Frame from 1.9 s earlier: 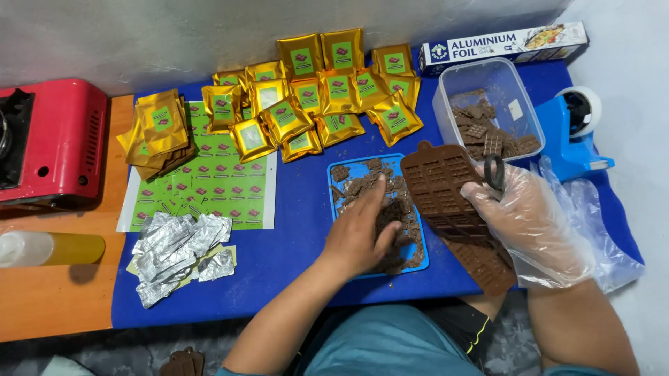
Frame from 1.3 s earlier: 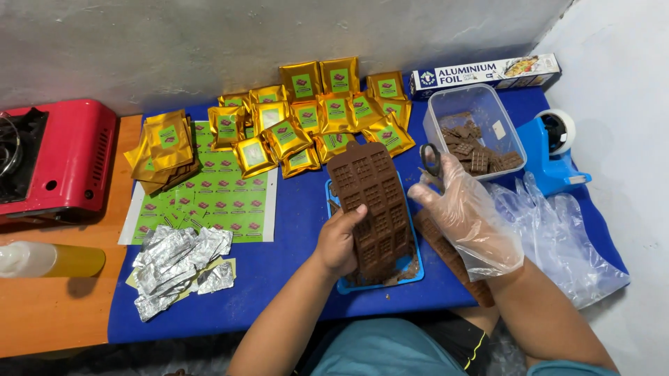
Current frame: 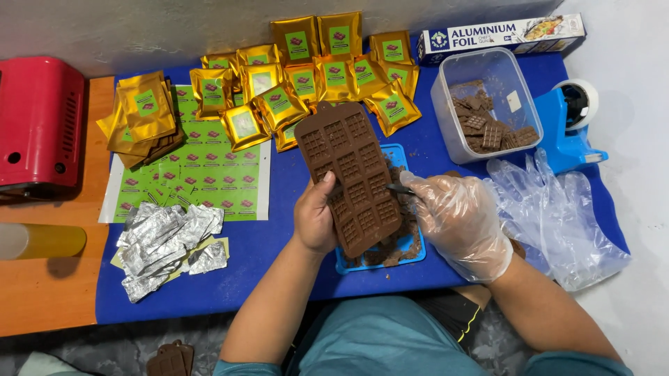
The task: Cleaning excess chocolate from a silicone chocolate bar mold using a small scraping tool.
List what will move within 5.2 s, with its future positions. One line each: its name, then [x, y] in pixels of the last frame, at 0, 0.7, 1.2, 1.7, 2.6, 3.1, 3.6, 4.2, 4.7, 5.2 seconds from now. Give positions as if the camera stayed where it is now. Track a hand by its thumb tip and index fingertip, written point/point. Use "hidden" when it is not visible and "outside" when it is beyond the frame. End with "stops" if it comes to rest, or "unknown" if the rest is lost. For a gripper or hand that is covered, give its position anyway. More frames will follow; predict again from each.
brown silicone chocolate mold: [348, 178] [354, 183] [359, 199] [361, 194] [365, 191] [359, 191] [363, 193] [365, 193] [364, 192] [351, 177]
small black-handled scissors: [411, 194] [415, 195] [437, 194] [422, 191] [415, 197] [428, 197] [430, 198] [433, 205] stops
left hand: [335, 172]/[346, 146] [337, 179]/[370, 160] [366, 234]/[379, 217] [374, 220]/[393, 220] [372, 223]/[395, 209] [370, 217]/[391, 206] [362, 222]/[371, 218] [361, 221]/[369, 210] [361, 223]/[369, 211] [364, 211]/[383, 193]
right hand: [415, 190]/[406, 183] [404, 199]/[400, 191] [419, 191]/[424, 185] [411, 190]/[415, 180] [405, 196]/[407, 185] [425, 194]/[418, 188] [423, 194]/[415, 191] [434, 194]/[413, 196] [435, 197]/[415, 197] [422, 199]/[417, 201]

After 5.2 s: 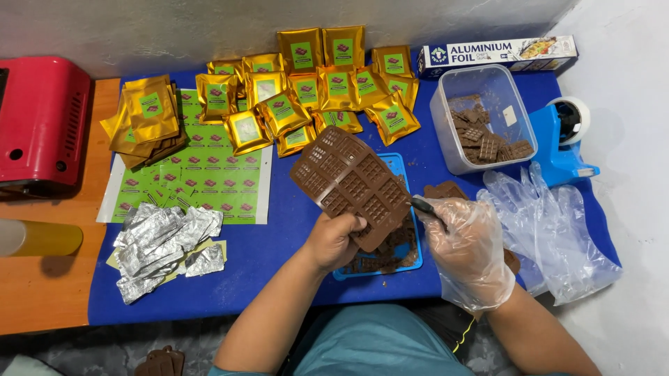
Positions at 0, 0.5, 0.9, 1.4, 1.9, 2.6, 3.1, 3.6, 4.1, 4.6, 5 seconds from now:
brown silicone chocolate mold: [351, 186] [351, 184] [354, 185] [353, 185] [351, 186] [354, 188] [331, 200] [293, 220] [382, 191] [381, 219] [381, 223]
small black-handled scissors: [433, 214] [424, 219] [424, 219] [430, 216] [425, 219] [425, 218] [450, 211] [443, 212] [426, 178] [427, 220] [432, 216]
left hand: [363, 220]/[382, 202] [371, 219]/[386, 208] [376, 217]/[385, 202] [373, 218]/[383, 198] [370, 220]/[379, 207] [369, 227]/[379, 215] [341, 239]/[359, 211] [294, 246]/[306, 215] [368, 230]/[381, 217] [368, 206]/[376, 199] [355, 200]/[373, 186]
right hand: [420, 208]/[416, 211] [418, 214]/[423, 213] [406, 215]/[416, 212] [413, 214]/[420, 212] [414, 215]/[418, 214] [410, 219]/[418, 214] [436, 210]/[445, 217] [435, 209]/[435, 219] [411, 170]/[407, 174] [422, 227]/[409, 225] [429, 225]/[419, 232]

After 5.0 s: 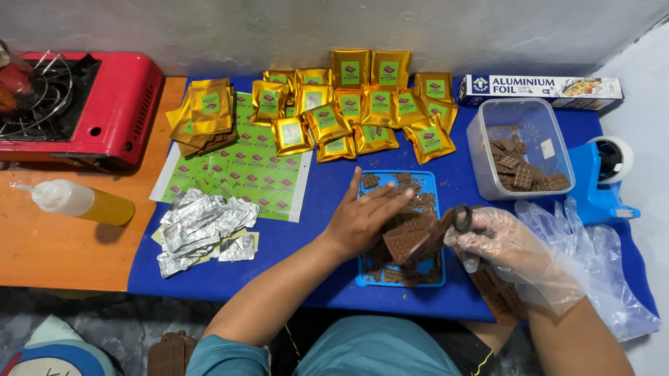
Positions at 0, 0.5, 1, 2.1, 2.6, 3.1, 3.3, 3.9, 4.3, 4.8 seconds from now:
brown silicone chocolate mold: [410, 232] [357, 211] [302, 231] [304, 218] stops
brown silicone chocolate mold: [492, 278] [492, 278] [492, 278] [497, 243] [509, 254] [494, 245] [468, 229] [426, 206] [411, 189] [408, 186]
small black-handled scissors: [463, 230] [396, 191] [380, 202] [552, 269] [547, 281] [552, 286] [526, 279] [559, 264] [543, 240] [458, 195]
left hand: [388, 206]/[408, 194] [339, 236]/[338, 189] [289, 245]/[268, 204] [457, 219]/[439, 201] [476, 240]/[472, 219] [459, 234]/[455, 202] [440, 223]/[444, 196] [399, 200]/[403, 170] [383, 188]/[391, 163] [375, 182]/[389, 162]
right hand: [459, 238]/[447, 244] [376, 182]/[373, 191] [358, 188]/[358, 199] [553, 258]/[550, 255] [547, 271]/[544, 269] [554, 277]/[552, 277] [518, 266]/[510, 264] [556, 251]/[540, 248] [534, 235]/[521, 224] [451, 191]/[440, 197]

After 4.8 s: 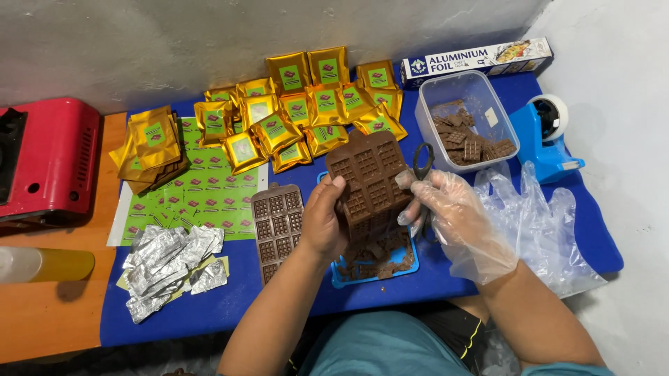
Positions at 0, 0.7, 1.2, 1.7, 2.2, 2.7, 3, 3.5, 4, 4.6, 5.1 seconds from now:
brown silicone chocolate mold: [369, 188] [359, 209] [358, 204] [351, 201] [353, 203] [353, 204] [354, 204] [359, 205] [357, 204] [351, 209] [346, 201]
small black-handled scissors: [421, 186] [394, 169] [397, 167] [400, 180] [407, 179] [409, 176] [406, 179] [388, 187] [392, 182] [395, 195] [400, 195]
left hand: [340, 187]/[351, 165] [352, 222]/[363, 197] [352, 219]/[364, 191] [349, 210]/[357, 185] [348, 212]/[354, 185] [350, 214]/[355, 187] [350, 213]/[357, 188] [354, 213]/[364, 193] [351, 210]/[362, 189] [341, 208]/[351, 193] [342, 206]/[351, 194]
right hand: [414, 183]/[404, 191] [391, 173]/[398, 165] [394, 168]/[395, 164] [401, 183]/[399, 171] [404, 181]/[402, 172] [406, 179]/[407, 172] [401, 182]/[404, 173] [382, 191]/[383, 183] [391, 186]/[392, 179] [375, 181]/[378, 179] [406, 182]/[382, 174]

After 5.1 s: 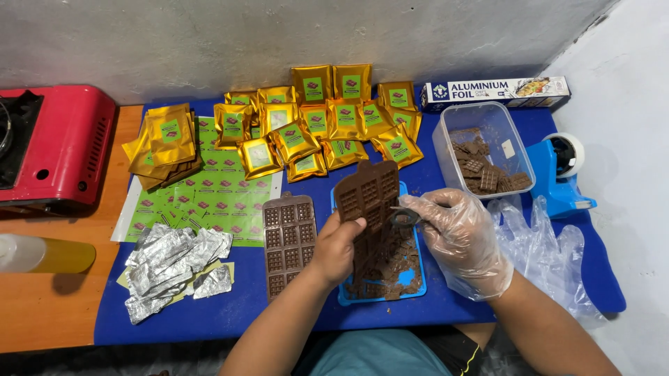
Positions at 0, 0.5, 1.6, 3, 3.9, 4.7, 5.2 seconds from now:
brown silicone chocolate mold: [369, 221] [377, 218] [375, 227] [380, 231] [381, 236] [382, 236] [377, 234]
small black-handled scissors: [421, 219] [416, 222] [424, 206] [437, 201] [435, 187] [428, 191] [435, 196]
left hand: [358, 223]/[367, 212] [369, 227]/[383, 189] [363, 227]/[372, 205] [370, 236]/[378, 208] [367, 231]/[378, 210] [366, 235]/[380, 210] [359, 232]/[374, 212]
right hand: [428, 207]/[406, 197] [434, 207]/[404, 202] [426, 211]/[421, 188] [422, 206]/[421, 200] [433, 184]/[437, 169] [426, 192]/[431, 177] [434, 197]/[438, 185]

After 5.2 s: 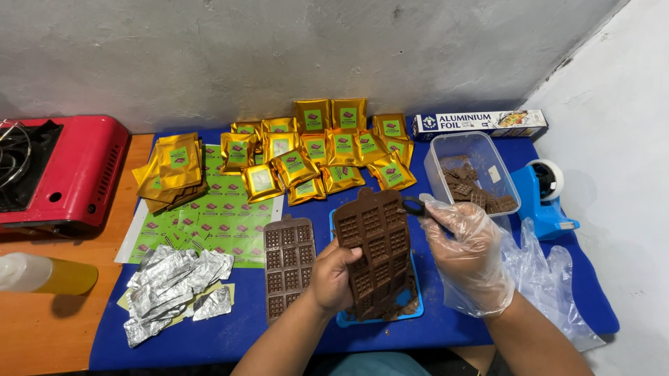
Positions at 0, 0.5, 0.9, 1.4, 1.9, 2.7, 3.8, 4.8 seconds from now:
brown silicone chocolate mold: [373, 252] [369, 247] [365, 253] [368, 256] [369, 253] [367, 247] [361, 238] [362, 239]
small black-handled scissors: [426, 214] [414, 227] [417, 228] [421, 233] [422, 238] [416, 252] [387, 251] [390, 249]
left hand: [356, 250]/[371, 231] [352, 251]/[363, 221] [346, 245]/[361, 215] [350, 245]/[366, 219] [349, 242]/[363, 220] [346, 237]/[357, 212] [346, 240]/[349, 215] [348, 239]/[351, 218]
right hand: [426, 215]/[429, 203] [415, 228]/[413, 221] [415, 227]/[417, 222] [423, 229]/[423, 225] [428, 234]/[422, 228] [417, 249]/[417, 243] [394, 254]/[392, 247] [398, 248]/[395, 241]

